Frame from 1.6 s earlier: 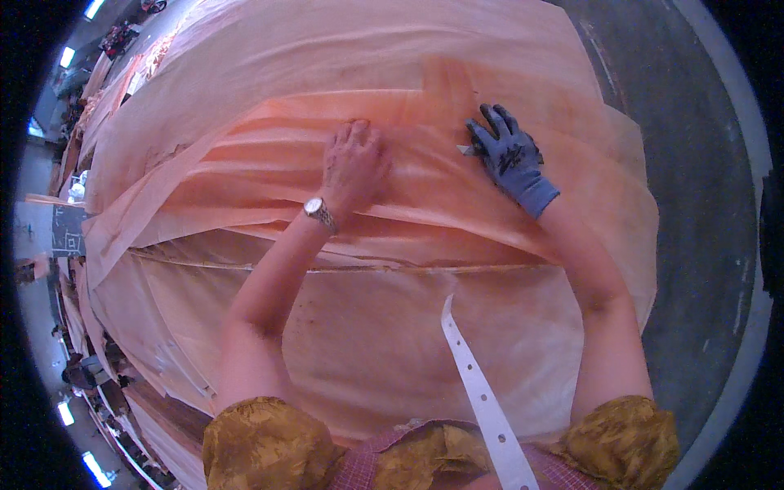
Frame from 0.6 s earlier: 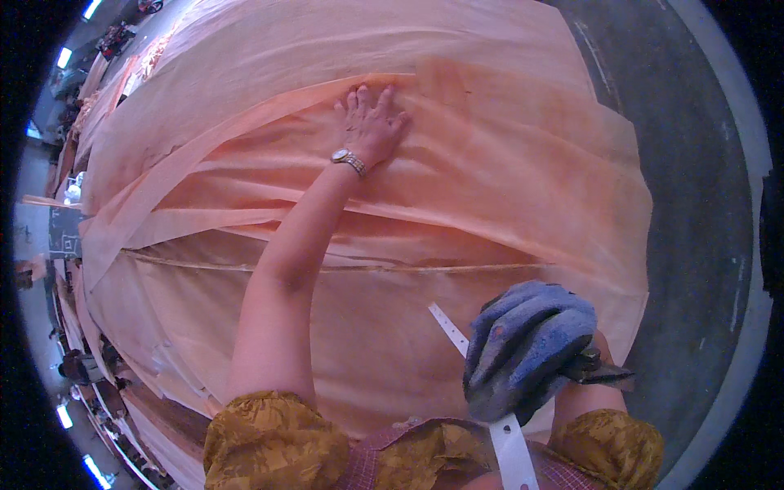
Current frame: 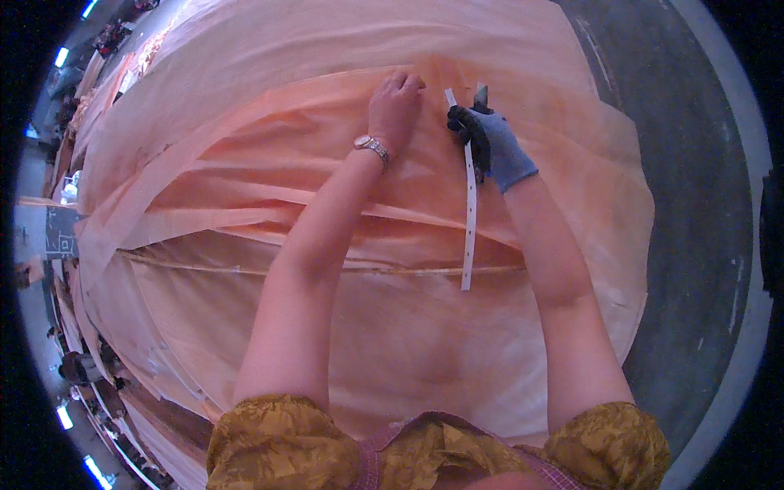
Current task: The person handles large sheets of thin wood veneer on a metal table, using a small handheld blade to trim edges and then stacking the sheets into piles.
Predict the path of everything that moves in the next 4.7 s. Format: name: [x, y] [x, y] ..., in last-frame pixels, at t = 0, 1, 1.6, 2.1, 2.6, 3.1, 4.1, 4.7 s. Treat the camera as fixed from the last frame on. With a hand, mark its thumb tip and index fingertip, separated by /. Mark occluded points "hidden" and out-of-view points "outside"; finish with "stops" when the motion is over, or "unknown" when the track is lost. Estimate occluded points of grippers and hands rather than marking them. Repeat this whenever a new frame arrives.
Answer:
small handheld blade: [480, 110] [525, 115] [516, 84] [428, 50] [429, 56] [452, 62] [452, 59] [463, 73]
white perforated tape strip: [470, 190] [495, 188] [523, 161] [484, 124] [480, 120] [479, 118] [482, 127] [470, 138]
large creased veneer sheet: [380, 227] [406, 224] [383, 221] [389, 225] stops
left hand: [419, 96]/[422, 85] [488, 131]/[498, 114] [417, 96]/[391, 67] [428, 96]/[400, 67] [422, 94]/[407, 66] [426, 100]/[413, 66] [432, 104]/[422, 75] [429, 102]/[420, 72]
right hand: [458, 106]/[454, 112] [504, 119]/[505, 124] [492, 94]/[492, 97] [415, 72]/[424, 72] [420, 73]/[438, 68] [435, 72]/[440, 80] [435, 72]/[439, 79] [443, 83]/[447, 92]

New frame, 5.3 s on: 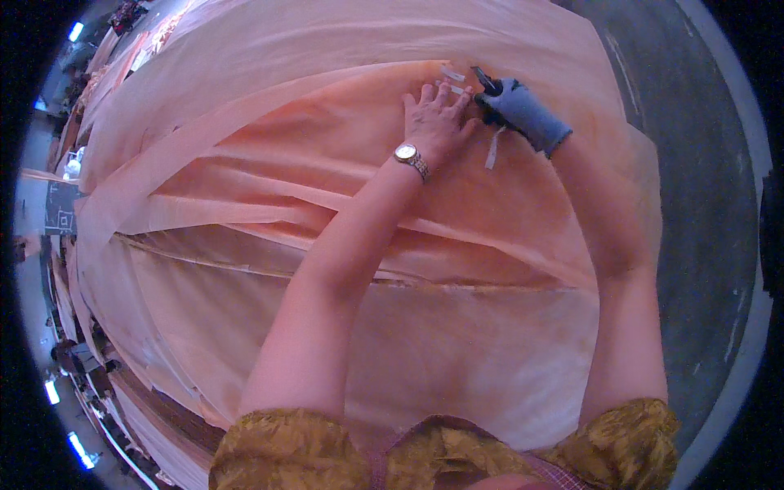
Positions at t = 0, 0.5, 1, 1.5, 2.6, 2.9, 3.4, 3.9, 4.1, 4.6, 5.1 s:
small handheld blade: [488, 83] [549, 389] [380, 467] [198, 448] [97, 299] [102, 297] [103, 303] [83, 263] [77, 253] [79, 253] [80, 264]
white perforated tape strip: [494, 145] [516, 379] [355, 466] [196, 450] hidden hidden hidden hidden hidden hidden hidden
large creased veneer sheet: [410, 245] [320, 141] [320, 141] [320, 141] [320, 141] [320, 141] [320, 141] [71, 256] [64, 261] [89, 267] [64, 282]
long thin bamboo stick: [382, 283] [382, 283] [382, 283] [382, 283] hidden hidden hidden hidden hidden [79, 248] [76, 270]
left hand: [473, 120]/[469, 88] [426, 151]/[429, 106] [279, 465]/[261, 459] [222, 444]/[215, 436] [99, 348]/[98, 347] [74, 284]/[76, 283] [81, 221]/[79, 209] [76, 240]/[79, 236] [69, 254]/[71, 250] [93, 271]/[95, 259] [62, 269]/[64, 265]
right hand: [471, 94]/[484, 97] [526, 396]/[519, 387] [369, 474]/[362, 467] [200, 455]/[201, 451] [96, 300]/[97, 295] [101, 297]/[102, 295] [103, 302]/[103, 301] [80, 257]/[84, 253] [78, 253]/[78, 248] [77, 249]/[78, 245] [77, 260]/[80, 258]

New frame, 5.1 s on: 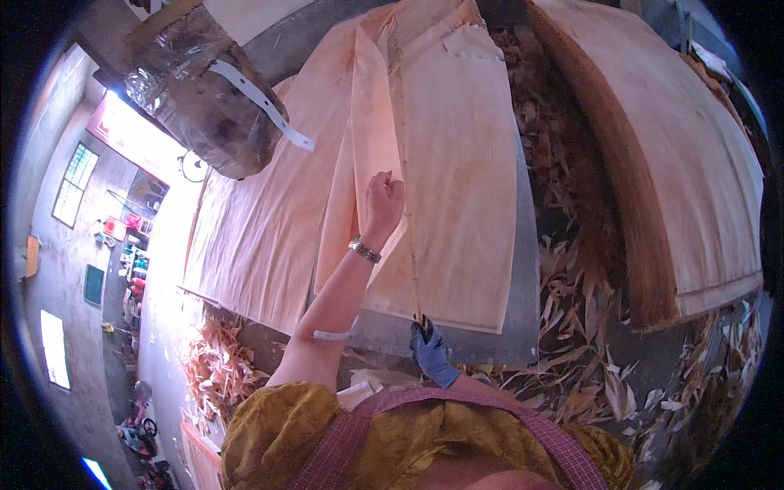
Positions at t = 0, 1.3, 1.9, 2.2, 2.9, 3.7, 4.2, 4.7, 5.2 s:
small handheld blade: [424, 327] [425, 329] [456, 336] [461, 327] [487, 315] [466, 285] [579, 335] [746, 332] hidden
large creased veneer sheet: [416, 165] [401, 174] [422, 163] [423, 160] [441, 162] [406, 162] [485, 168] [679, 192] [733, 180]
long thin bamboo stick: [407, 184] [415, 301] [449, 300] [458, 298] hidden hidden hidden hidden hidden
left hand: [393, 184]/[388, 191] [442, 215]/[439, 204] [499, 232]/[495, 227] [511, 236]/[508, 230] [535, 262]/[529, 259] [425, 287]/[423, 284] [494, 334]/[492, 330] [550, 337]/[563, 337] [630, 279]/[629, 275]
right hand: [412, 329]/[412, 321] [416, 324]/[414, 328] [452, 312]/[442, 323] [461, 309]/[453, 319] [480, 314]/[480, 318] [452, 282]/[465, 272] [584, 306]/[577, 312] [750, 310]/[747, 312] unknown

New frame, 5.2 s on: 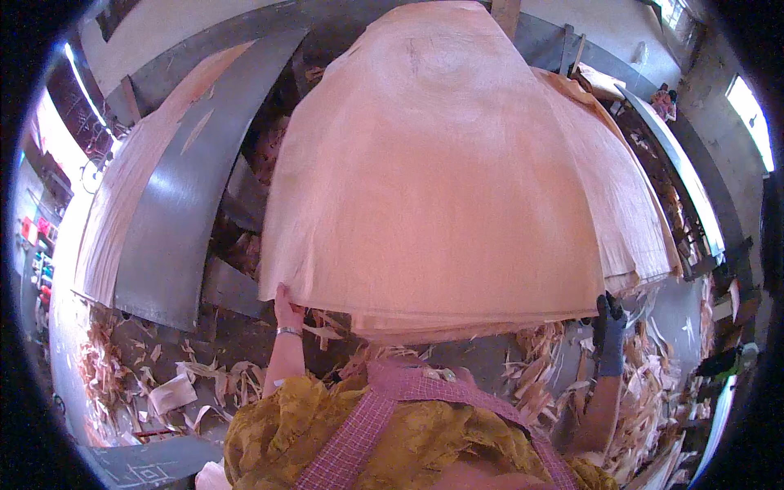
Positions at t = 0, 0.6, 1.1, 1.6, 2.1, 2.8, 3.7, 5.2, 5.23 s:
small handheld blade: [605, 314] [641, 243] [633, 253] [613, 264] [614, 268] [609, 256] [614, 270] [618, 293] [616, 297]
large creased veneer sheet: [429, 171] [474, 149] [480, 174] [470, 175] [467, 184] [461, 185] [477, 231] [493, 212] [491, 208]
left hand: [279, 284]/[287, 281] [400, 259]/[405, 263] [407, 288]/[412, 291] [408, 285]/[407, 289] [399, 291]/[402, 294] [407, 284]/[418, 290] [393, 288]/[393, 292] [482, 288]/[472, 272] [499, 291]/[491, 271]
right hand: [602, 297]/[600, 293] [638, 236]/[636, 234] [628, 249]/[626, 248] [608, 258]/[609, 256] [610, 263]/[613, 257] [608, 255]/[611, 250] [611, 267]/[614, 258] [611, 291]/[618, 286] [611, 291]/[616, 290]

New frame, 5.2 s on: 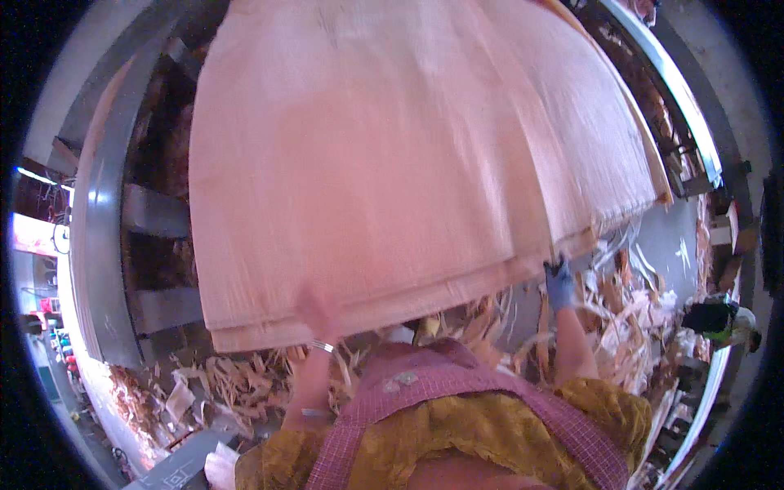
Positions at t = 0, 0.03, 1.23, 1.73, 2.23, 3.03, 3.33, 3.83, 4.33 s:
small handheld blade: [557, 265] [555, 270] [577, 121] [555, 120] [439, 173] [246, 308] [193, 295] [148, 319] [110, 363]
large creased veneer sheet: [380, 159] [377, 154] [414, 111] [393, 116] [272, 67] stops
long thin bamboo stick: hidden hidden [532, 73] [501, 40] [345, 53] [212, 163] [168, 167] [111, 212] [83, 305]
left hand: [329, 295]/[308, 282] [350, 296]/[330, 278] [400, 282]/[382, 257] [408, 279]/[390, 256] [404, 285]/[388, 265] [248, 385]/[242, 375] [222, 424]/[225, 423] [182, 421]/[186, 422] [105, 373]/[109, 368]
right hand: [545, 262]/[559, 252] [545, 261]/[556, 258] [570, 116]/[573, 122] [551, 112]/[554, 122] [418, 143]/[416, 161] [223, 281]/[233, 291] [180, 271]/[186, 281] [136, 303]/[141, 307] [104, 357]/[107, 357]

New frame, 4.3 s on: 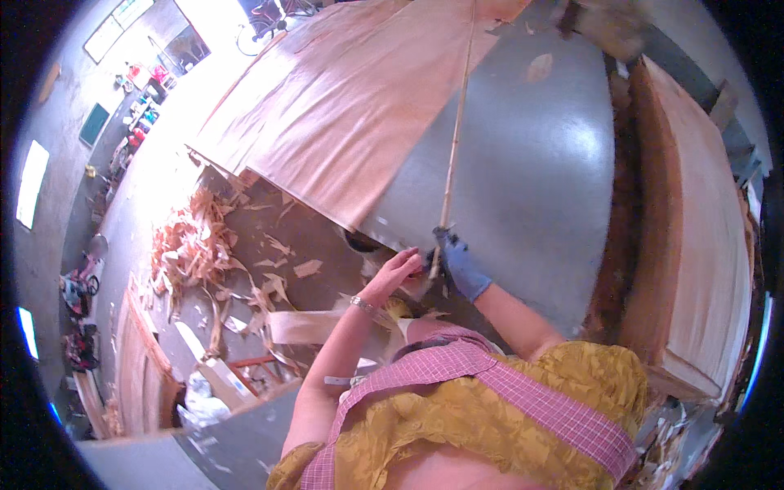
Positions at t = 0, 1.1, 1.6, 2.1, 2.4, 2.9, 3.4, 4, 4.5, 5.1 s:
small handheld blade: [442, 255] [388, 193] [357, 170] [287, 114] [272, 107] [290, 136] [321, 110] [418, 24] outside outside
long thin bamboo stick: [457, 129] [297, 77] [307, 64] [313, 62] [319, 72] [305, 120] [444, 14] stops
veneer sheet with reddish patch: [355, 110] [353, 97] [338, 83] [288, 63] [277, 57] [313, 61] [350, 36] [499, 135] stops
left hand: [414, 258]/[422, 256] [264, 151]/[258, 162] [271, 126]/[264, 136] [271, 131]/[267, 137] [273, 141]/[273, 147] [269, 149]/[278, 149] [310, 72]/[312, 76] [378, 16]/[380, 19] outside [506, 7]/[510, 9]
right hand: [442, 234]/[437, 240] [378, 189]/[400, 192] [353, 171]/[358, 178] [278, 113]/[287, 123] [262, 105]/[278, 112] [282, 134]/[294, 137] [321, 105]/[323, 114] [413, 22]/[423, 24] outside outside

